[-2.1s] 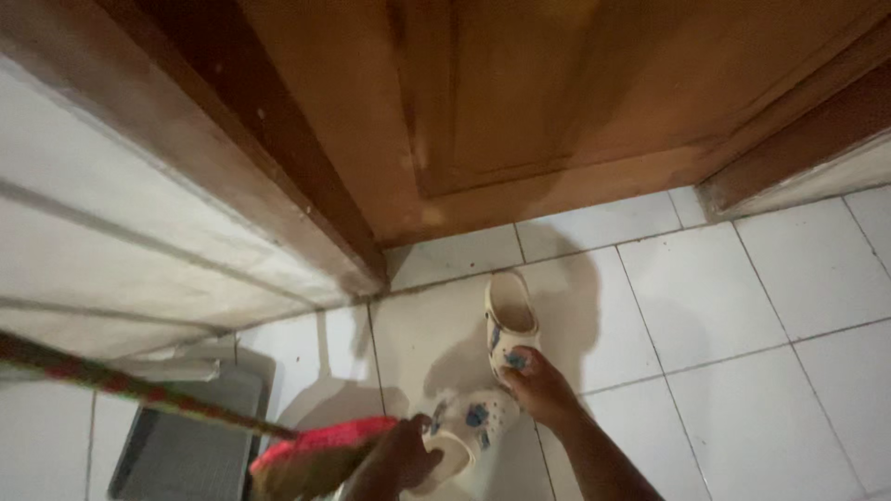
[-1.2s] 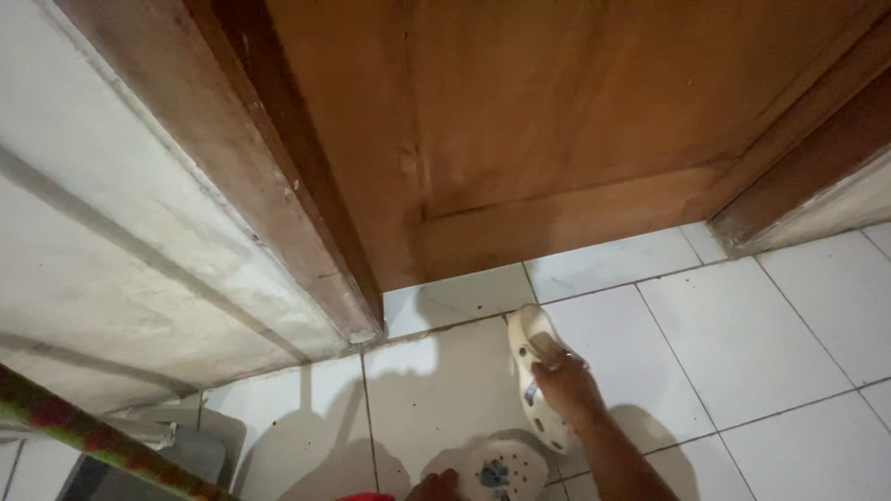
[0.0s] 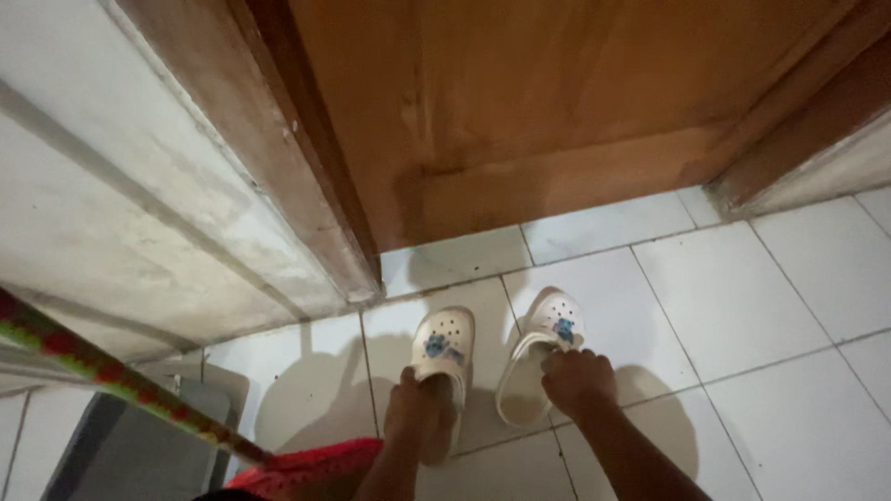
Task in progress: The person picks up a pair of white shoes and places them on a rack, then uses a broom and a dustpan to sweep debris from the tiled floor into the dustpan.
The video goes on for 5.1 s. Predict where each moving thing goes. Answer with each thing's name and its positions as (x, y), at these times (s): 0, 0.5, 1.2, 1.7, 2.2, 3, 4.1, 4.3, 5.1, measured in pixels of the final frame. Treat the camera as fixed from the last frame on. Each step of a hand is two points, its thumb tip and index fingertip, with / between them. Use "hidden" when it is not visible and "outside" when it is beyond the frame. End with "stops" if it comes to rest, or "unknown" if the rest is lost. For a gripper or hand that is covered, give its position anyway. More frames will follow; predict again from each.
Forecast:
white clog with blue charms: (440, 376) (439, 372) (449, 376) (456, 381) (466, 363) (449, 297) hidden hidden hidden
white clog with blue charms: (540, 355) (532, 343) (539, 354) (513, 370) (527, 347) (630, 287) hidden hidden hidden
left hand: (436, 385)/(410, 370) (438, 388)/(408, 363) (435, 406)/(432, 380) (440, 414)/(433, 401) (459, 389)/(437, 378) (412, 454)/(396, 332) unknown
right hand: (555, 379)/(557, 379) (542, 375)/(556, 355) (535, 395)/(565, 383) (539, 397)/(548, 382) (563, 374)/(560, 363) (745, 419)/(683, 361) unknown

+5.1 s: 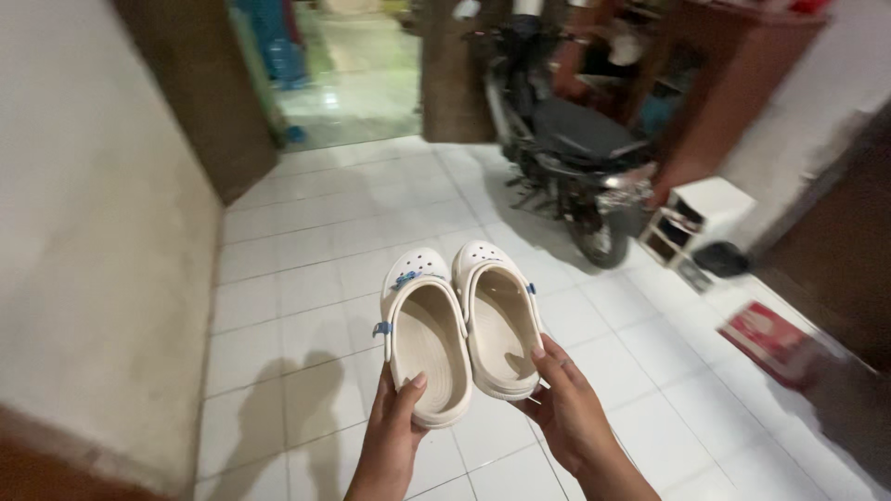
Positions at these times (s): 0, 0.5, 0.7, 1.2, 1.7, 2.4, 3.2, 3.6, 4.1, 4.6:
white clog with blue charms: (425, 334) (492, 297) (487, 286) (517, 268) (574, 251) (599, 248) (599, 253) (598, 257) (560, 260) (489, 284)
white clog with blue charms: (498, 320) (563, 303) (554, 296) (575, 281) (629, 278) (646, 286) (648, 287) (650, 288) (620, 281) (543, 284)
left hand: (419, 378)/(411, 344) (476, 320)/(478, 302) (468, 306)/(474, 290) (502, 281)/(503, 273) (554, 259)/(559, 260) (576, 248)/(587, 256) (577, 256)/(586, 261) (579, 264)/(585, 264) (548, 276)/(548, 268) (488, 311)/(471, 294)
right hand: (541, 347)/(531, 337) (593, 332)/(595, 330) (582, 323)/(585, 324) (597, 300)/(597, 305) (642, 297)/(648, 305) (648, 298)/(657, 316) (652, 303)/(660, 317) (660, 305)/(666, 313) (639, 304)/(638, 303) (575, 304)/(567, 302)

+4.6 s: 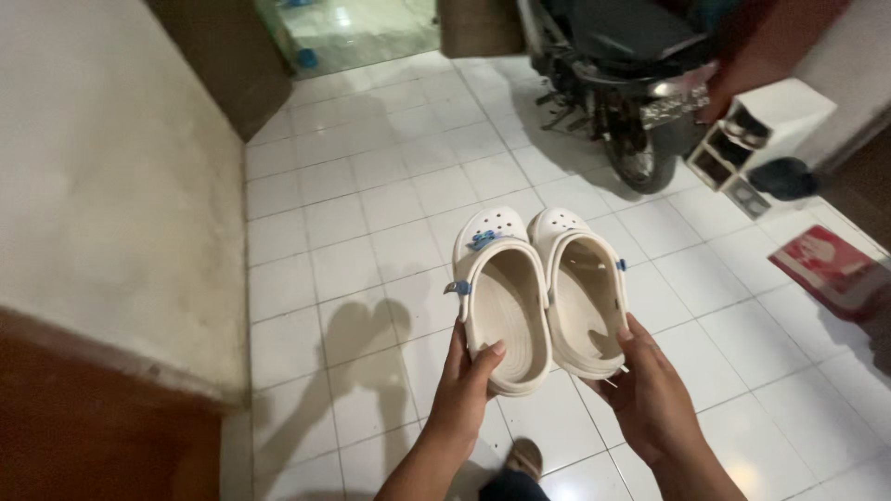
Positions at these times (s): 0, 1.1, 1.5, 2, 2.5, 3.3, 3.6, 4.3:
white clog with blue charms: (501, 299) (531, 387) (558, 450) outside outside outside outside hidden
white clog with blue charms: (579, 292) (598, 343) (631, 394) outside outside outside outside outside
left hand: (499, 346)/(478, 308) (556, 448)/(505, 399) outside/(516, 462) outside outside outside unknown
right hand: (627, 330)/(612, 315) (662, 366)/(627, 345) (713, 438)/(664, 397) outside outside outside outside unknown

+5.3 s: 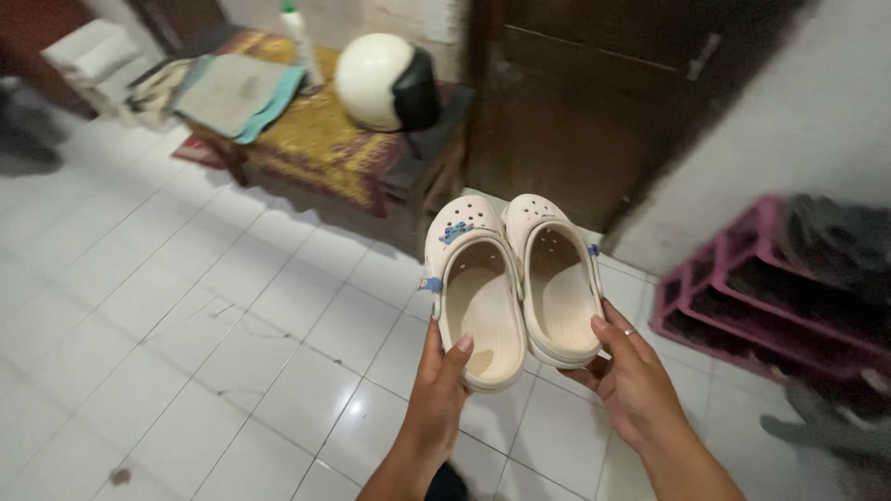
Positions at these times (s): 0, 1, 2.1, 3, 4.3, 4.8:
white clog with blue charms: (475, 289) (541, 322) (617, 343) (577, 350) (601, 323) (621, 311)
white clog with blue charms: (554, 280) (626, 352) (679, 357) (624, 358) (646, 327) (663, 315)
left hand: (466, 338)/(452, 304) (511, 365)/(513, 324) (607, 386)/(587, 353) (570, 390)/(561, 369) (596, 355)/(587, 342) (618, 343)/(602, 328)
right hand: (601, 321)/(590, 299) (649, 418)/(655, 399) (721, 392)/(715, 391) (649, 381)/(651, 384) (667, 346)/(673, 354) (685, 333)/(687, 337)

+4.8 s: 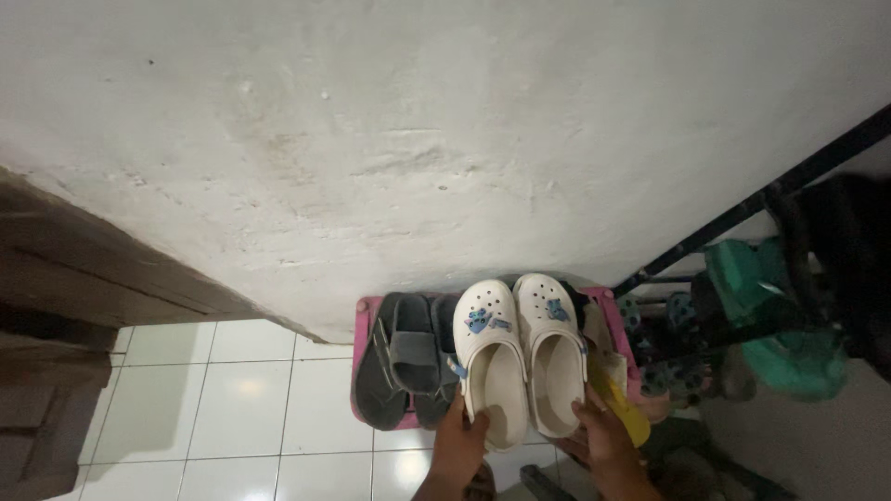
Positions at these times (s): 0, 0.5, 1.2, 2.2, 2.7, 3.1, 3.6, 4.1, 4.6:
white clog with blue charms: (490, 363) (509, 352) (506, 340) (562, 322) (562, 322) (562, 322) hidden hidden hidden
white clog with blue charms: (551, 355) (566, 345) (559, 336) (624, 328) (624, 328) (624, 328) hidden hidden hidden
left hand: (484, 415)/(467, 384) (504, 394)/(493, 376) (496, 382)/(480, 373) (492, 381)/(481, 371) (479, 331)/(476, 315) (401, 298)/(422, 334) (92, 317)/(117, 298) outside outside
right hand: (575, 394)/(581, 385) (590, 377)/(601, 378) (572, 390)/(581, 374) (553, 379)/(537, 389) (627, 280)/(591, 278) (593, 201)/(562, 211) (308, 92)/(293, 122) outside outside

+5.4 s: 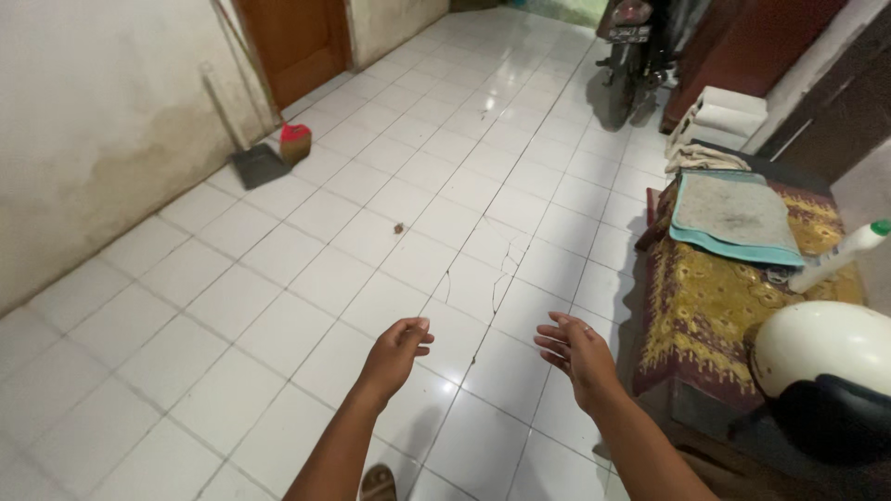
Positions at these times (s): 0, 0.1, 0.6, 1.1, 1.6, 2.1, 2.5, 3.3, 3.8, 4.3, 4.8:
left hand: (424, 324)/(427, 328) (417, 303)/(421, 310) (413, 226)/(417, 238) (447, 178)/(449, 192) (495, 133)/(496, 149) (489, 106)/(490, 122) (471, 63)/(475, 80) (430, 23)/(432, 36) (366, 20)/(373, 35) (302, 2)/(309, 13) outside/(273, 8)
right hand: (564, 319)/(551, 315) (554, 305)/(543, 302) (528, 261)/(519, 259) (544, 208)/(538, 210) (565, 177)/(558, 179) (546, 125)/(539, 131) (528, 76)/(522, 81) (478, 17)/(470, 26) (411, 1)/(405, 14) outside/(337, 8) outside/(289, 3)

